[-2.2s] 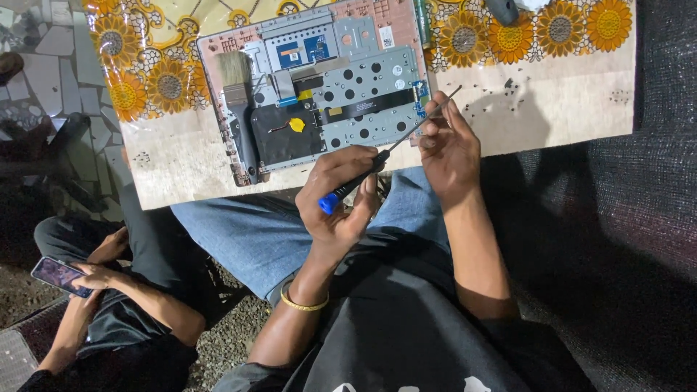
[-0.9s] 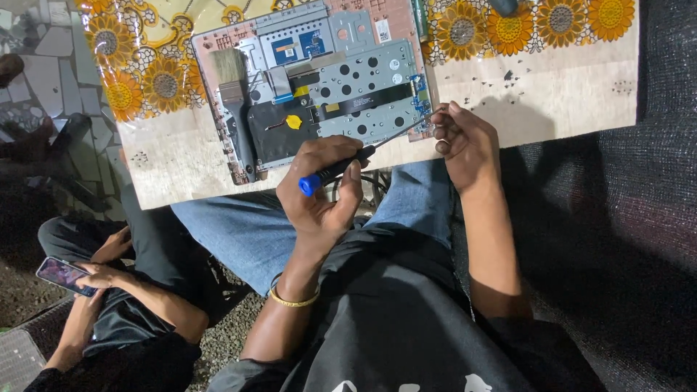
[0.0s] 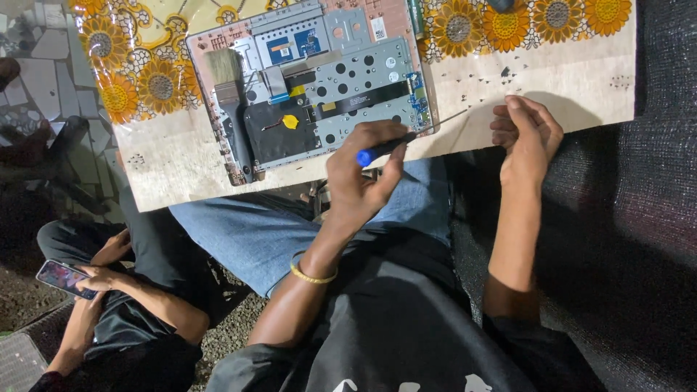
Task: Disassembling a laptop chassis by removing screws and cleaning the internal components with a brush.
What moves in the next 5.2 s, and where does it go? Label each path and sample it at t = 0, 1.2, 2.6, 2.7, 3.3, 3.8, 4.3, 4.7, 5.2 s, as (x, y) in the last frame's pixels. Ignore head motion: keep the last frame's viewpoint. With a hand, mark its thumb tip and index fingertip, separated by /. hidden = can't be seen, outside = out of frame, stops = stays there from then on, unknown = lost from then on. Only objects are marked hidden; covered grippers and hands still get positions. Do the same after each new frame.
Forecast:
black screwdriver with blue cap: (401, 142) (381, 150) (385, 159) (386, 159) (370, 158) (396, 129) (399, 132) (451, 107) (480, 93)
left hand: (402, 145)/(404, 133) (366, 164)/(364, 151) (373, 174)/(371, 159) (373, 174)/(371, 159) (372, 165)/(375, 157) (409, 133)/(415, 124) (412, 139)/(418, 127) (446, 114)/(450, 97) (488, 111)/(487, 92)
right hand: (510, 99)/(510, 98) (485, 98)/(479, 89) (488, 98)/(479, 92) (488, 98)/(477, 92) (499, 107)/(471, 111) (480, 110)/(467, 115) (480, 110)/(469, 116) (498, 102)/(489, 86) (462, 96)/(504, 38)

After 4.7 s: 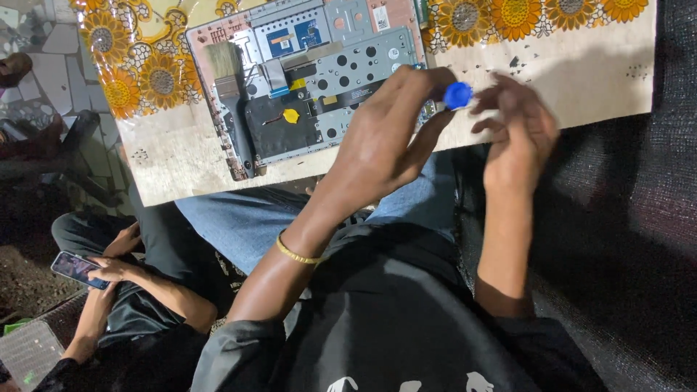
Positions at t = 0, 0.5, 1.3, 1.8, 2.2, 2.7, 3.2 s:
black screwdriver with blue cap: (451, 100) (482, 86) (517, 81) (504, 81) (502, 84) (497, 97) (394, 55)
left hand: (446, 108)/(450, 90) (489, 105)/(490, 85) (501, 98)/(502, 82) (497, 98)/(505, 75) (502, 111)/(506, 76) (492, 114)/(502, 106) (395, 91)/(408, 79)
right hand: (503, 94)/(495, 77) (463, 89)/(508, 27) (487, 71)/(531, 64) (493, 78)/(501, 49) (489, 85)/(511, 66) (478, 89)/(512, 98) (490, 170)/(499, 148)

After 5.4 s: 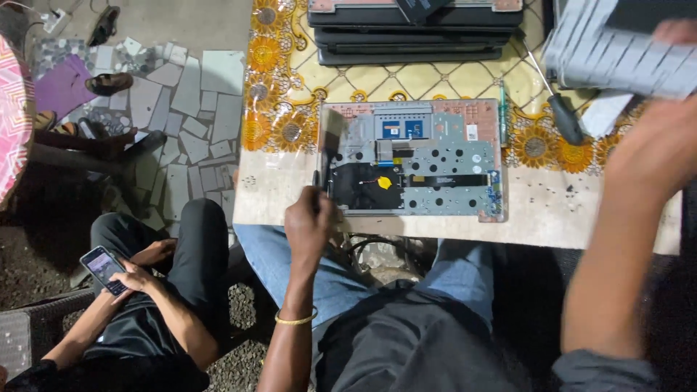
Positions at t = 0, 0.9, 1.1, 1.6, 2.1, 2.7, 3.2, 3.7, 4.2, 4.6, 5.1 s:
black-handled paintbrush: (328, 158) (479, 232) (491, 245) (483, 253) (470, 237) (452, 203) (471, 231) (457, 222) (457, 219) (487, 242) (493, 270)
gray plastic laptop inner frame: (615, 57) (616, 163) (613, 168) (602, 162) (594, 169) (589, 170) (592, 171) (599, 168) (603, 168) (602, 166) (605, 175)
left hand: (323, 196)/(326, 195) (432, 294)/(438, 274) (449, 301)/(457, 281) (431, 314)/(440, 296) (420, 304)/(427, 294) (415, 278)/(418, 268) (425, 283)/(427, 296) (423, 261)/(422, 278) (405, 282)/(410, 272) (452, 287)/(439, 307) (451, 312)/(444, 328)
right hand: outside/(688, 38) (613, 188)/(594, 209) (609, 193)/(593, 213) (606, 189)/(580, 194) (598, 193)/(574, 199) (594, 196)/(570, 201) (598, 195)/(575, 203) (606, 193)/(578, 201) (607, 192)/(584, 200) (606, 190)/(580, 199) (644, 214)/(580, 190)

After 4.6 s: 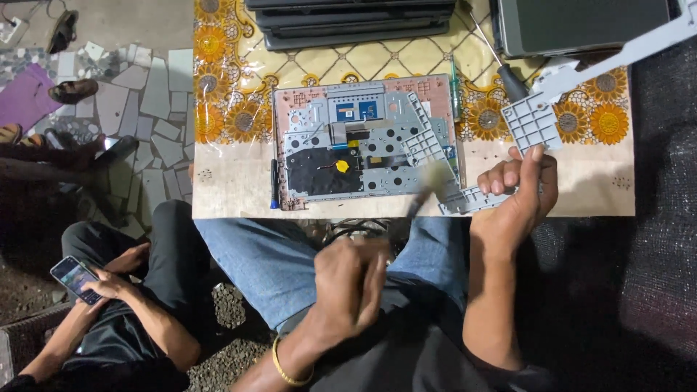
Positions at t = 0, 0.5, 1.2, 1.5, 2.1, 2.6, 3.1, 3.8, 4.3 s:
black-handled paintbrush: (415, 207) (422, 234) (412, 245) (427, 230) (419, 229) (418, 260) (377, 170) (397, 209) (365, 215)
gray plastic laptop inner frame: (531, 126) (534, 135) (463, 140) (412, 165) (415, 160) (415, 156) (411, 166) (428, 190) (417, 201)
left hand: (380, 253)/(374, 275) (383, 278)/(378, 295) (409, 287)/(411, 266) (411, 278)/(419, 258) (407, 280)/(408, 268) (414, 305)/(400, 307) (357, 237)/(369, 231) (374, 263)/(386, 253) (327, 255)/(339, 256)
right hand: (536, 149)/(515, 161) (567, 168)/(516, 153) (493, 151)/(459, 139) (468, 165)/(432, 179) (470, 159)/(439, 187) (467, 151)/(428, 172) (457, 163)/(423, 180) (457, 162)/(432, 180) (443, 182)/(428, 205)

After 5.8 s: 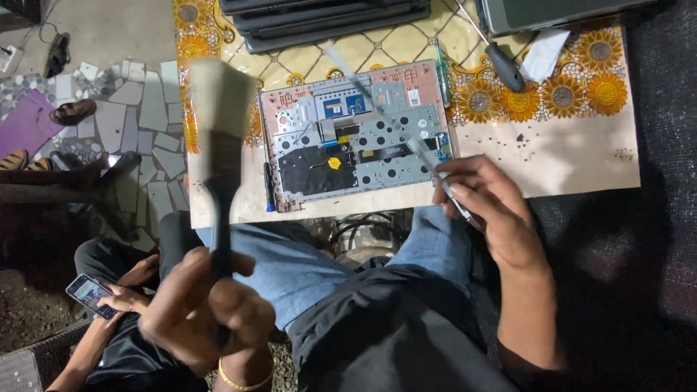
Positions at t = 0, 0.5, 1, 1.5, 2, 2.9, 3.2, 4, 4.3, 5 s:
black-handled paintbrush: (222, 191) (314, 150) (325, 177) (389, 182) (402, 189) (347, 155) (331, 150) (379, 181) (383, 201) (361, 163)
gray plastic laptop inner frame: (438, 177) (430, 157) (429, 160) (432, 157) (433, 172) (416, 140) (385, 131) (406, 185) (412, 193) (417, 179)
left hand: (214, 283)/(200, 251) (329, 225)/(308, 194) (318, 230)/(325, 241) (356, 250)/(366, 252) (379, 240)/(381, 236) (380, 193)/(359, 172) (360, 185)/(339, 169) (360, 235)/(365, 217) (359, 244)/(366, 237) (335, 219)/(346, 215)
right hand: (455, 189)/(440, 171) (414, 193)/(430, 171) (417, 193)/(433, 180) (413, 189)/(433, 173) (413, 190)/(432, 156) (390, 178)/(407, 146) (470, 202)/(489, 153) (448, 189)/(446, 173) (452, 190)/(445, 175) (485, 175)/(474, 164)

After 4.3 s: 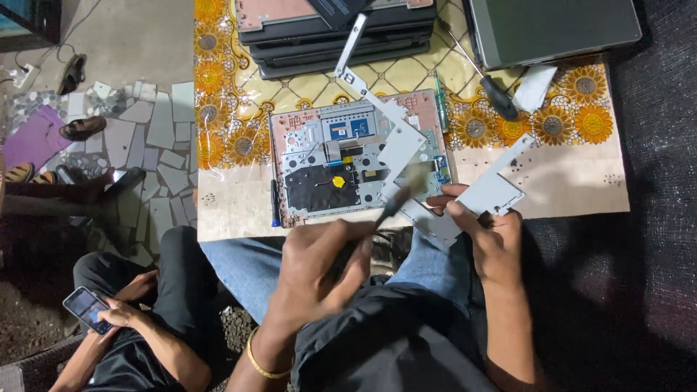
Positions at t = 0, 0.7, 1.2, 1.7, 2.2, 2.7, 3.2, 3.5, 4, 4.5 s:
black-handled paintbrush: (388, 212) (369, 177) (375, 227) (351, 217) (377, 207) (401, 231) (407, 241) (438, 224) (403, 185) (366, 202)
gray plastic laptop inner frame: (414, 209) (418, 196) (448, 156) (436, 203) (430, 186) (421, 163) (420, 167) (397, 194) (410, 239) (417, 224)
left hand: (365, 252)/(372, 246) (344, 227)/(354, 224) (331, 232)/(345, 239) (314, 227)/(327, 233) (356, 262)/(366, 261) (382, 282)/(387, 283) (388, 280)/(393, 286) (415, 276)/(423, 263) (380, 256)/(386, 244) (344, 254)/(352, 256)
right hand: (451, 206)/(445, 192) (483, 194)/(472, 184) (494, 196)/(486, 182) (492, 202)/(484, 189) (483, 184)/(473, 177) (475, 177)/(466, 166) (474, 177)/(462, 162) (494, 183)/(432, 177) (505, 211)/(416, 214) (513, 188)/(437, 195)

